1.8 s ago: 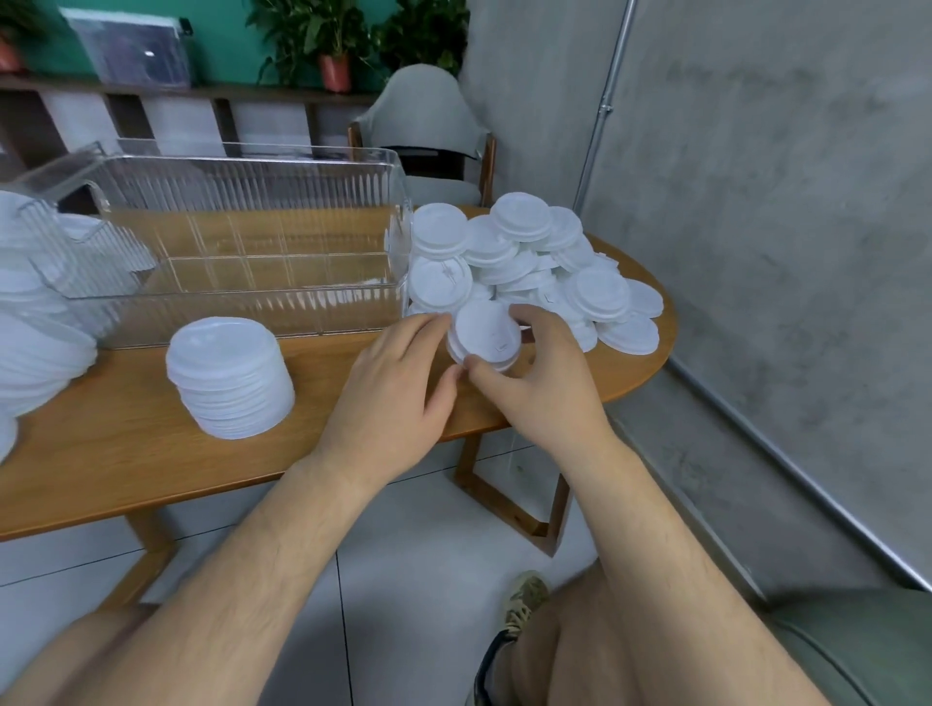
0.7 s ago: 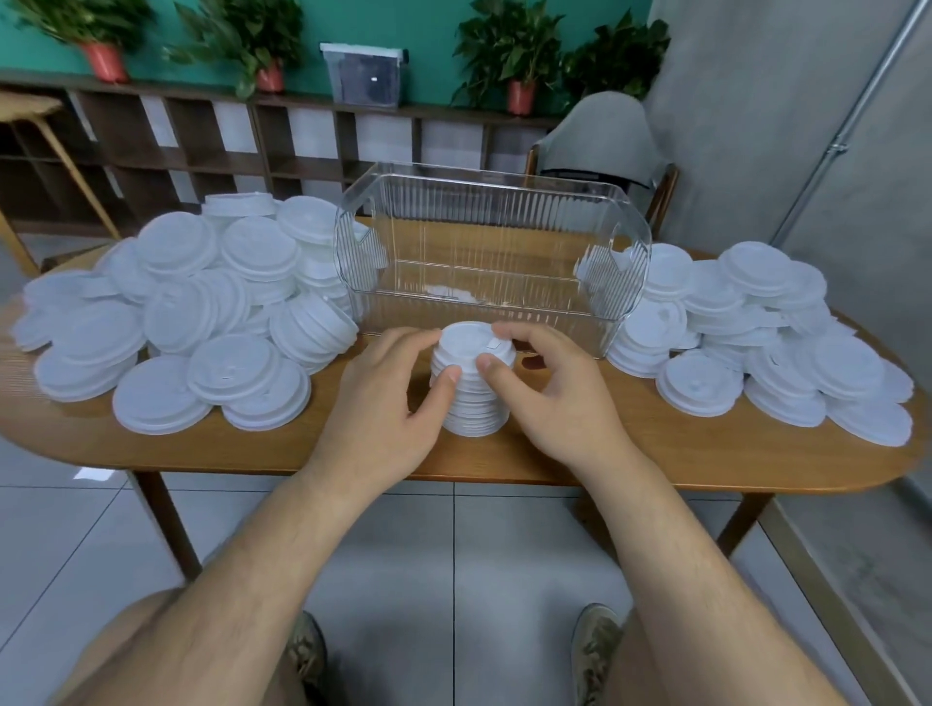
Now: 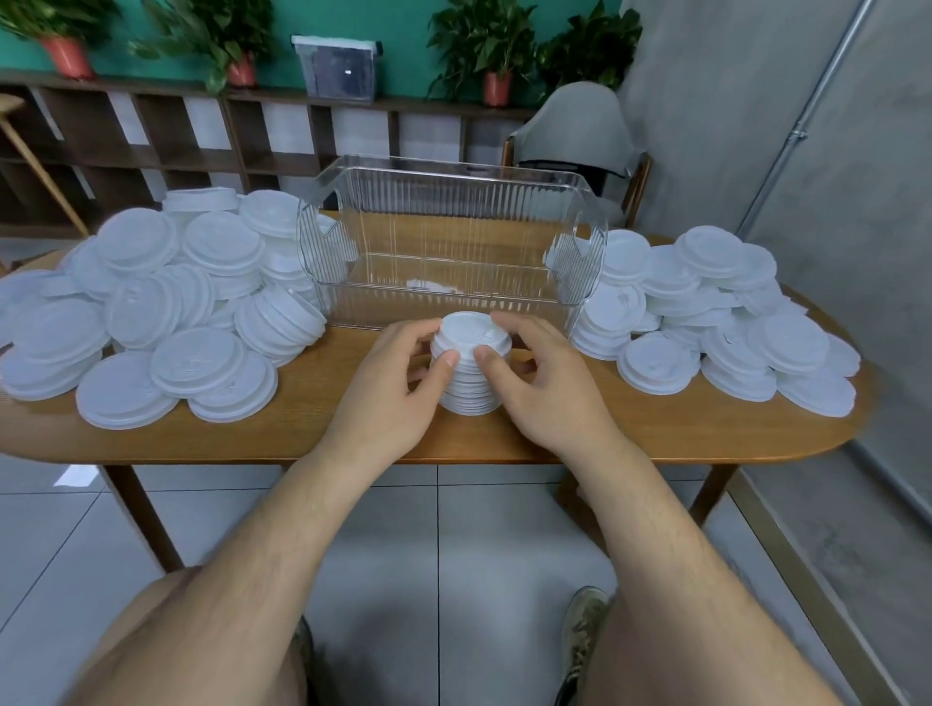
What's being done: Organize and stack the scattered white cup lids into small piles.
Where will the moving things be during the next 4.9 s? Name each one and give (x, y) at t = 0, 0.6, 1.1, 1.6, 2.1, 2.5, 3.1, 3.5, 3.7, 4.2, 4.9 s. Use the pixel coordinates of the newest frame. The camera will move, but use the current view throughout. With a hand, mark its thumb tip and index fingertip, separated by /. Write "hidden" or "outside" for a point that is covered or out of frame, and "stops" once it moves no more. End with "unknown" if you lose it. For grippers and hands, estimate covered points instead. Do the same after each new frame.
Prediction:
small bunch of white lids: (711, 252) (711, 252) (719, 248) (722, 231) (535, 295) (482, 318) (489, 316) hidden hidden hidden hidden
small bunch of white lids: (622, 255) (622, 255) (622, 255) (622, 255) (622, 255) (622, 255) (622, 255) (622, 255) (640, 252) (645, 251) (518, 268)
left hand: (454, 355)/(447, 318) (646, 270)/(653, 237) (726, 268)/(708, 219) (736, 267)/(742, 223) (552, 326)/(526, 276) (477, 332)/(460, 301) (503, 302)/(495, 270) (660, 240)/(657, 201) (658, 270)/(638, 233) (661, 274)/(640, 237) (536, 269)/(524, 233)
right hand: (481, 346)/(490, 311) (673, 259)/(671, 234) (731, 275)/(750, 249) (737, 248)/(745, 224) (547, 321)/(535, 278) (489, 337)/(484, 303) (522, 301)/(517, 270) (657, 263)/(660, 240) (661, 269)/(676, 241) (655, 267)/(669, 239) (549, 271)/(535, 249)

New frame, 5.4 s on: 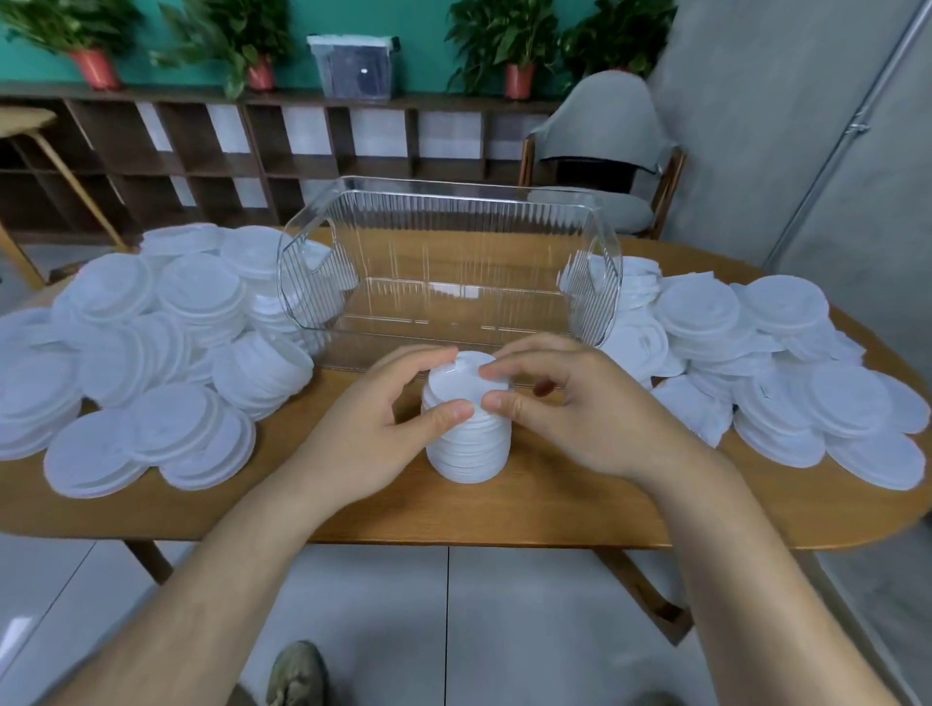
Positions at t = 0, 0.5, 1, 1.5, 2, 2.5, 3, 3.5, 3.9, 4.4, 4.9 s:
small bunch of white lids: (698, 307) (698, 307) (708, 307) (719, 308) (722, 312) (698, 305) (594, 361) (484, 356) (470, 379) stops
small bunch of white lids: (783, 304) (783, 304) (783, 304) (775, 300) (773, 299) (751, 314) (587, 442) (574, 450) (574, 450) (574, 450) (602, 442)
left hand: (464, 408)/(461, 356) (478, 394)/(469, 331) (681, 304)/(689, 248) (725, 343)/(699, 292) (737, 336)/(711, 275) (725, 349)/(711, 278) (626, 408)/(604, 314) (514, 397)/(483, 321) (480, 401)/(464, 346) (480, 408)/(463, 349) (599, 461)/(591, 404)
right hand: (489, 398)/(478, 373) (494, 390)/(485, 355) (686, 301)/(692, 265) (763, 323)/(790, 281) (770, 311)/(807, 289) (723, 341)/(752, 293) (590, 476)/(595, 425) (514, 380)/(509, 325) (498, 398)/(489, 356) (499, 408)/(495, 352) (595, 454)/(587, 395)

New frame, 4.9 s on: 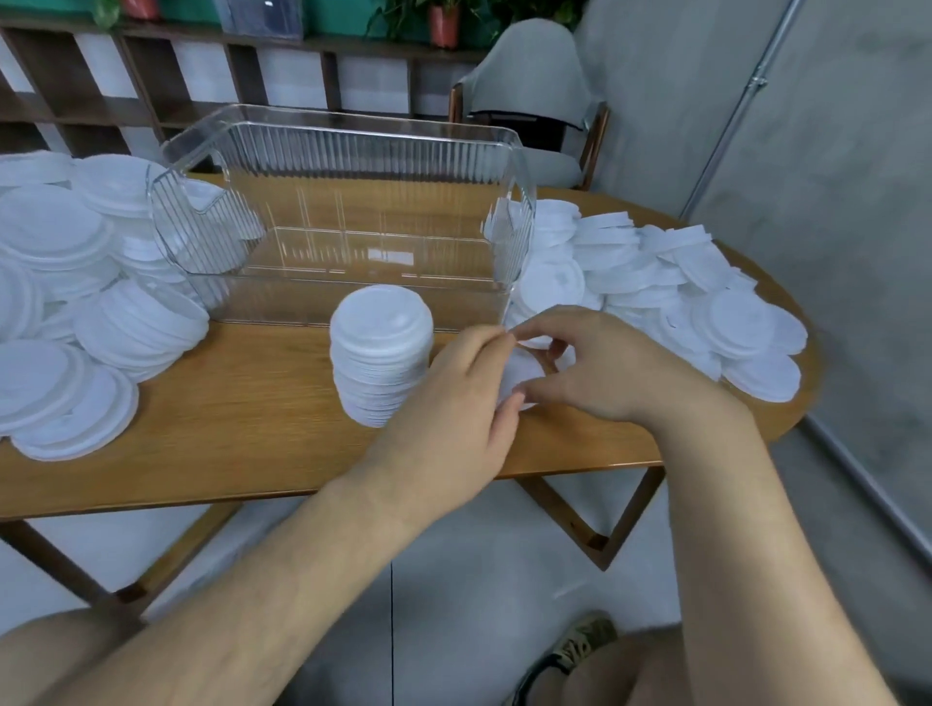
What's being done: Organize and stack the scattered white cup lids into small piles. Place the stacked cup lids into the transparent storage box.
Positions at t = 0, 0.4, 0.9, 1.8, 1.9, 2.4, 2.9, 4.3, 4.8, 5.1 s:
tall stack of white lids: (380, 357) (380, 357) (380, 357) (380, 357) (380, 357) (385, 358) (392, 357) (317, 229) (297, 220) (290, 210)
small bunch of white lids: (520, 376) (516, 366) (529, 317) (370, 308) (371, 308) (378, 313) (386, 316) hidden hidden hidden
left hand: (514, 392)/(506, 337) (511, 404)/(485, 341) (515, 358)/(494, 304) (341, 333)/(341, 305) (342, 335)/(339, 307) (372, 375)/(355, 289) (393, 423)/(355, 294) (317, 272)/(278, 218) (279, 270)/(257, 207) (272, 236)/(261, 198)
right hand: (513, 387)/(504, 331) (519, 395)/(513, 347) (533, 346)/(534, 295) (373, 335)/(380, 293) (376, 337)/(382, 295) (391, 340)/(388, 296) (404, 391)/(389, 311) (328, 247)/(307, 181) (310, 243)/(289, 162) (311, 221)/(300, 150)

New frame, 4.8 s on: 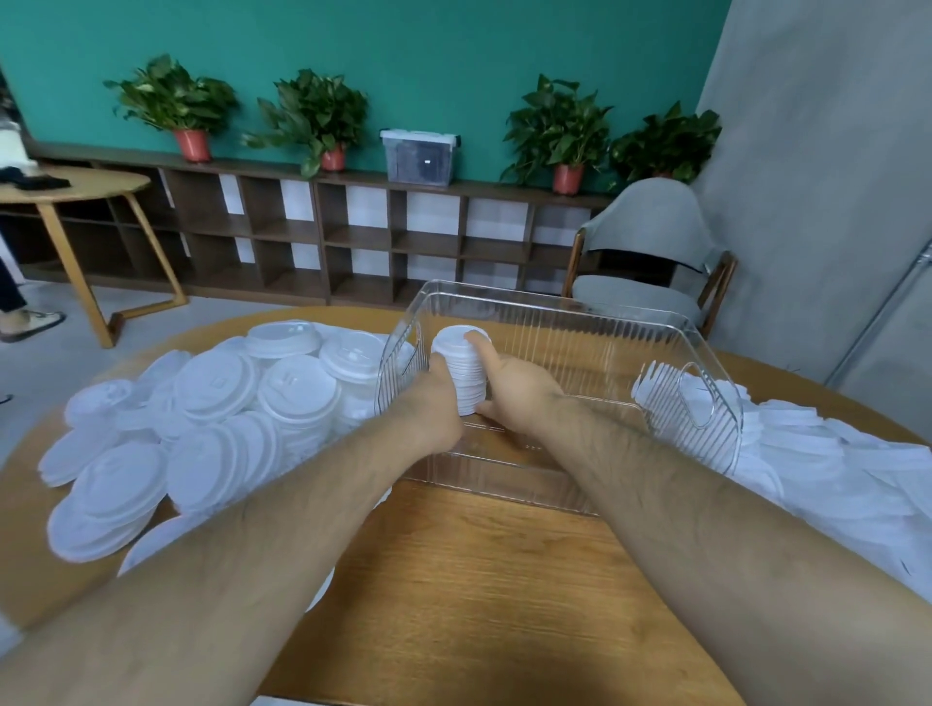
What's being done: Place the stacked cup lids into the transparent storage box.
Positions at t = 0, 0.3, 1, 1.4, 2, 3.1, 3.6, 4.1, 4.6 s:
small bunch of white lids: (828, 583) (828, 583) (828, 583) (816, 590) (736, 610) (733, 636) stops
small bunch of white lids: outside outside outside outside outside outside outside (821, 594) (687, 600)
left hand: (451, 426)/(439, 364) (458, 400)/(451, 364) (700, 579)/(705, 541) (771, 596)/(771, 564) (728, 610)/(715, 552) outside outside (802, 625)/(788, 554) (685, 646)/(686, 560)
right hand: (478, 400)/(473, 328) (491, 388)/(492, 326) (740, 604)/(734, 555) (779, 608)/(825, 563) (711, 634)/(732, 563) outside outside (834, 639)/(839, 560) (688, 637)/(687, 557)

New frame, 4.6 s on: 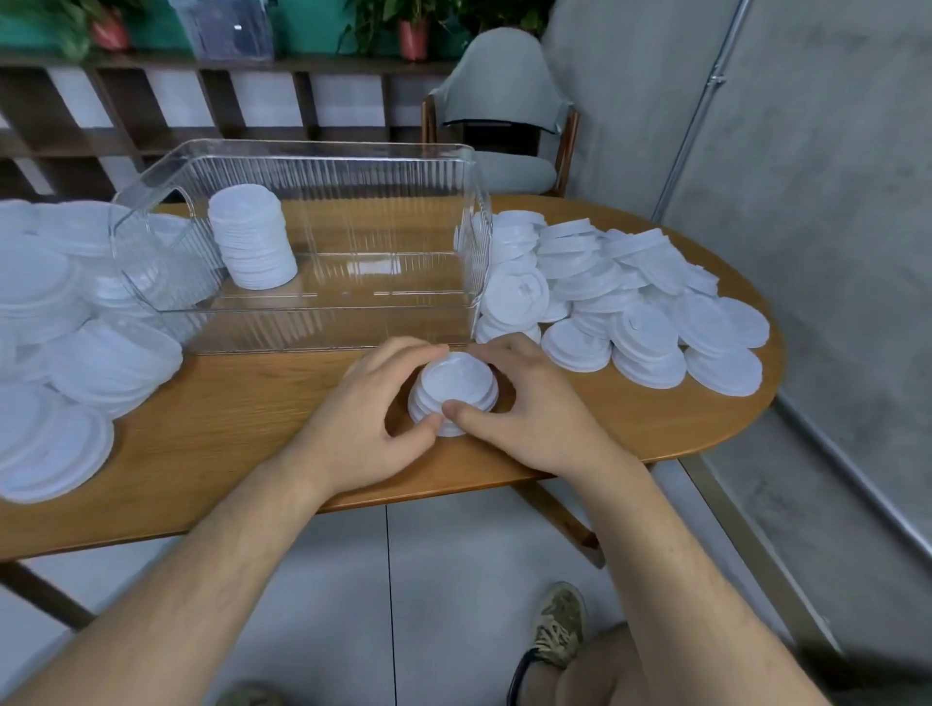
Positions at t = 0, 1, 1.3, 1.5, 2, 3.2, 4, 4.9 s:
small bunch of white lids: (514, 294) (514, 294) (509, 300) (513, 293) (533, 310) (444, 393) (462, 413) (462, 413)
small bunch of white lids: (658, 263) (658, 263) (658, 263) (658, 263) (658, 263) (658, 263) (658, 263) (664, 235)
left hand: (440, 415)/(448, 353) (457, 404)/(454, 358) (461, 419)/(450, 359) (458, 421)/(447, 360) (459, 422)/(444, 350) (436, 393)/(440, 361) (632, 241)/(622, 219) (676, 244)/(652, 223)
right hand: (445, 409)/(454, 353) (508, 328)/(537, 289) (482, 323)/(539, 272) (489, 316)/(541, 267) (503, 330)/(549, 279) (438, 427)/(438, 364) (645, 283)/(677, 260) (685, 284)/(696, 251)

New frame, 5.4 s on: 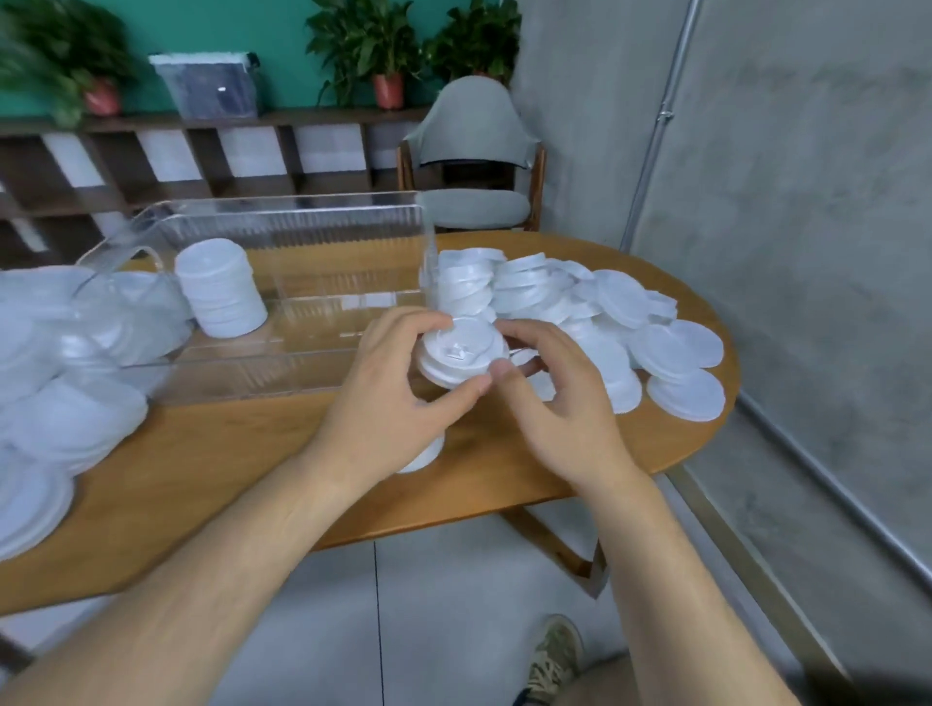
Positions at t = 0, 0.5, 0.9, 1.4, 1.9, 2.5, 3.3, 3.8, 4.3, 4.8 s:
small bunch of white lids: (462, 351) (390, 412) (400, 423) (400, 424) (398, 424) (398, 424) (398, 424) hidden hidden hidden
small bunch of white lids: (663, 351) (663, 351) (663, 351) (663, 351) (663, 351) (670, 351) (600, 339) (449, 375) (403, 419) (401, 423)
small bunch of white lids: (687, 395) (687, 395) (687, 395) (687, 395) (685, 391) (683, 388) (632, 373) (529, 389) (525, 400) (487, 385)
left hand: (483, 381)/(453, 329) (402, 443)/(376, 382) (409, 459)/(390, 390) (408, 428)/(399, 382) (588, 384)/(590, 348) (671, 369)/(681, 332) (614, 363)/(599, 329) (457, 408)/(440, 366) (401, 456)/(394, 413) (402, 453)/(382, 412)
right hand: (498, 359)/(495, 329) (409, 429)/(407, 394) (415, 441)/(417, 404) (431, 422)/(433, 393) (635, 370)/(651, 347) (665, 382)/(688, 382) (614, 380)/(637, 327) (508, 417)/(531, 361) (500, 432)/(522, 375) (465, 417)/(485, 362)

